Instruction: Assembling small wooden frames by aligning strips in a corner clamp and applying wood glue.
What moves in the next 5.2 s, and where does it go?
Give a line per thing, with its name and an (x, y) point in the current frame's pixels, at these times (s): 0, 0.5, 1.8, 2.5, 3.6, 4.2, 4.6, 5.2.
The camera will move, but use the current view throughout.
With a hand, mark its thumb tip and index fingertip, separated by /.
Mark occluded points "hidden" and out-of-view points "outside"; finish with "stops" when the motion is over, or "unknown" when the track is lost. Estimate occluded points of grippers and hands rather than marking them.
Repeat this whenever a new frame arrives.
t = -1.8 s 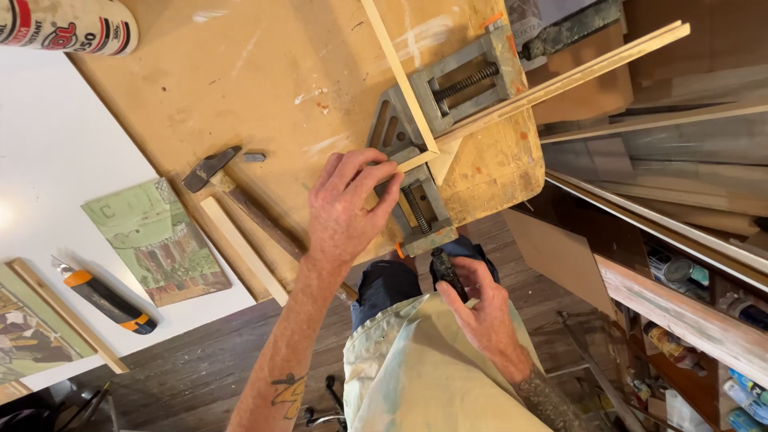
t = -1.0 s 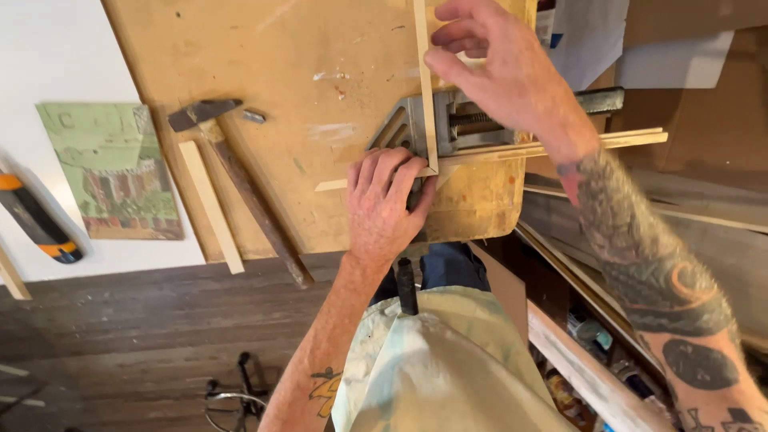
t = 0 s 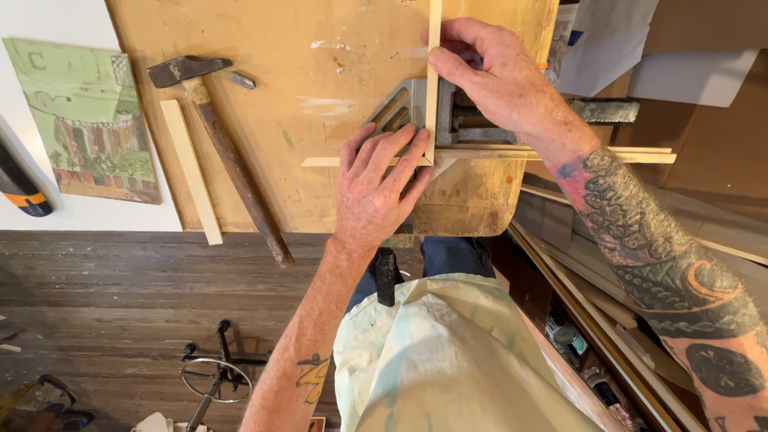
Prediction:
left hand: (428, 154)/(426, 136) (429, 157)/(429, 136) (422, 156)/(423, 134) (427, 155)/(427, 130) (422, 158)/(428, 129) (418, 161)/(428, 140) (421, 163)/(418, 150) (413, 159)/(417, 148)
right hand: (433, 52)/(417, 40) (434, 66)/(423, 48) (579, 142)/(568, 98) (420, 43)/(414, 50) (486, 123)/(482, 106) (432, 180)/(438, 168) (402, 265)/(395, 251) (429, 162)/(437, 157)

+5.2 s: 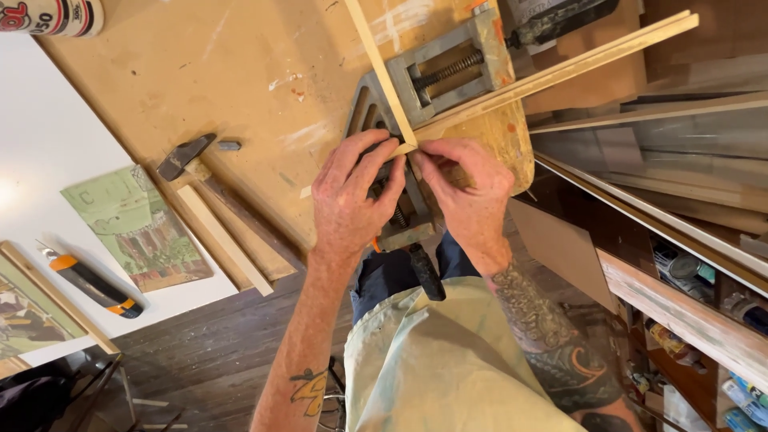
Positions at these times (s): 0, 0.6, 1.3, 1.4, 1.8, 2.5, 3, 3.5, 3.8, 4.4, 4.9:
left hand: (399, 154)/(397, 142) (401, 151)/(401, 143) (413, 149)/(395, 123) (407, 150)/(394, 124) (407, 146)/(394, 122) (409, 148)/(399, 122) (417, 148)/(402, 143) (376, 165)/(380, 154) (348, 179)/(353, 167) (338, 186)/(339, 176) (342, 182)/(341, 172)
right hand: (413, 151)/(419, 143) (411, 149)/(416, 139) (425, 116)/(445, 117) (403, 47)/(433, 102) (358, 37)/(340, 21) (353, 31)/(353, 28) (438, 157)/(435, 145) (414, 153)/(414, 144) (409, 154)/(416, 144) (413, 148)/(419, 141) (414, 149)/(421, 141)

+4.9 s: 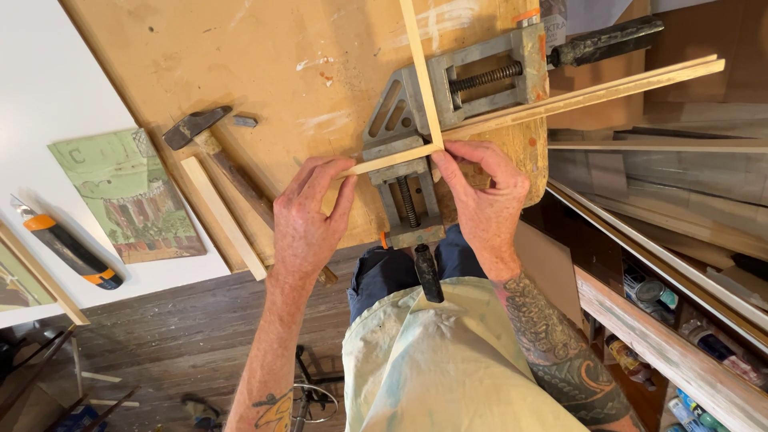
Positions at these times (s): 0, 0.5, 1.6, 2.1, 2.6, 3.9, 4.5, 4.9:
gray metal corner clamp: (432, 118) (432, 118) (420, 117) (416, 115) (414, 115) (406, 115) (406, 115) (413, 112)
short mitered wooden strip: (379, 163) (378, 165) (370, 163) (369, 166) (367, 167) (359, 162) stops
left hand: (353, 174)/(355, 165) (408, 162)/(415, 152) (436, 142)/(437, 125) (427, 156)/(414, 140) (402, 171)/(399, 151) (424, 159)/(428, 130) (425, 157)/(443, 117) (432, 148)/(427, 145)
right hand: (433, 150)/(441, 143) (441, 151)/(447, 146) (431, 266)/(442, 250) (424, 285)/(438, 266) (433, 283)/(433, 269) (422, 282)/(425, 264) (422, 281)/(426, 264) (422, 270)/(408, 260)

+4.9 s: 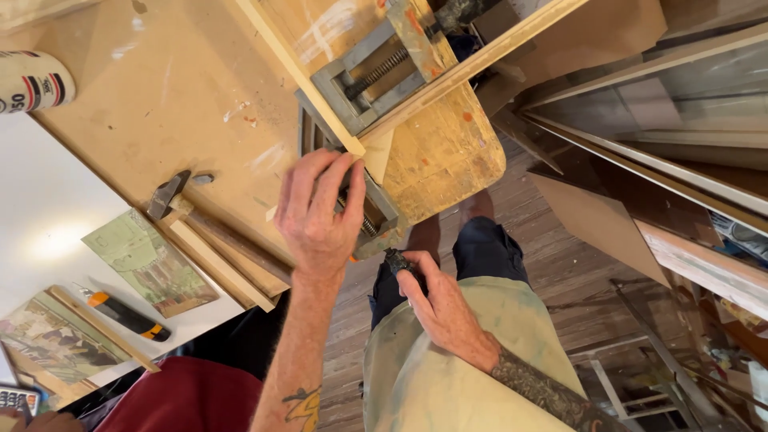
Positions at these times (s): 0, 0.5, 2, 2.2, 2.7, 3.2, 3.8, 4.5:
gray metal corner clamp: (354, 122) (358, 123) (356, 114) (327, 127) (362, 133) (363, 139) (365, 136) (370, 133)
left hand: (359, 157)/(348, 157) (356, 155)/(354, 155) (362, 159)/(356, 150) (367, 209)/(332, 181) (421, 261)/(419, 279) (418, 259)/(419, 283) (428, 253)/(428, 276) (430, 253)/(430, 273)
right hand: (401, 275)/(396, 266) (393, 266)/(394, 291) (366, 282)/(387, 297) (445, 206)/(446, 191) (481, 26)/(517, 9) (483, 2)/(558, 12) outside outside

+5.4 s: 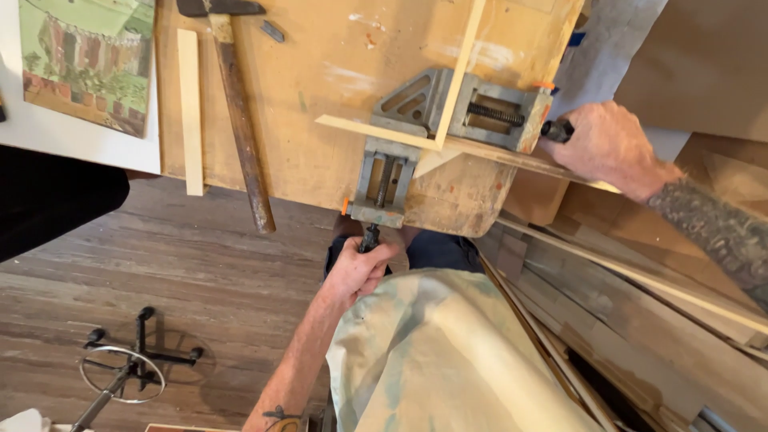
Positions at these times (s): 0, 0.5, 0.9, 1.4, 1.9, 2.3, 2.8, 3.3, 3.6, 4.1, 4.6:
gray metal corner clamp: (432, 125) (428, 126) (429, 121) (461, 116) (458, 111) (449, 114) (446, 109) (445, 109) (444, 109) (437, 109) (436, 107)
left hand: (397, 248)/(366, 263) (388, 252)/(364, 264) (386, 249)/(366, 259) (390, 241)/(362, 246) (423, 216)/(403, 165) (419, 214)/(402, 162) (411, 212)/(403, 162) (409, 213)/(403, 163) (409, 214)/(405, 164) (411, 214)/(403, 162) (413, 213)/(412, 162)
right hand: (534, 140)/(581, 155) (538, 146)/(580, 154) (547, 139)/(574, 152) (529, 154)/(547, 125) (406, 171)/(449, 137) (414, 165)/(448, 139) (438, 154)/(471, 149) (464, 150)/(486, 162) (455, 168)/(457, 178) (448, 176)/(463, 184) (432, 169)/(455, 169)

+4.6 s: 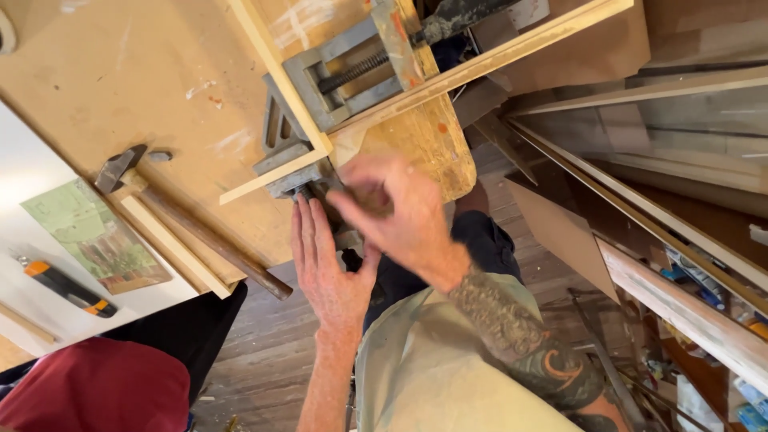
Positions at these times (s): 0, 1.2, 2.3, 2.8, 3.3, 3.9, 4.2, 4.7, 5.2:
gray metal corner clamp: (317, 120) (319, 112) (319, 112) (338, 112) (343, 110) (314, 121) stops
small gray strip of nails: (160, 156) (160, 156) (160, 156) (160, 156) (160, 156) (160, 156) (204, 198) (325, 312) (349, 413)
left hand: (368, 231)/(315, 199) (336, 193)/(304, 160) (323, 209)/(288, 176) (387, 273)/(383, 293) (391, 247)/(375, 274) (198, 250)/(197, 237) (173, 162)/(176, 159) (282, 400)/(280, 364) outside
right hand: (332, 195)/(349, 182) (341, 161)/(344, 153) (326, 172)/(333, 167) (497, 31)/(489, 6) (457, 59)/(503, 37) (419, 64)/outside (373, 185)/(354, 147) (243, 431)/(193, 425) outside

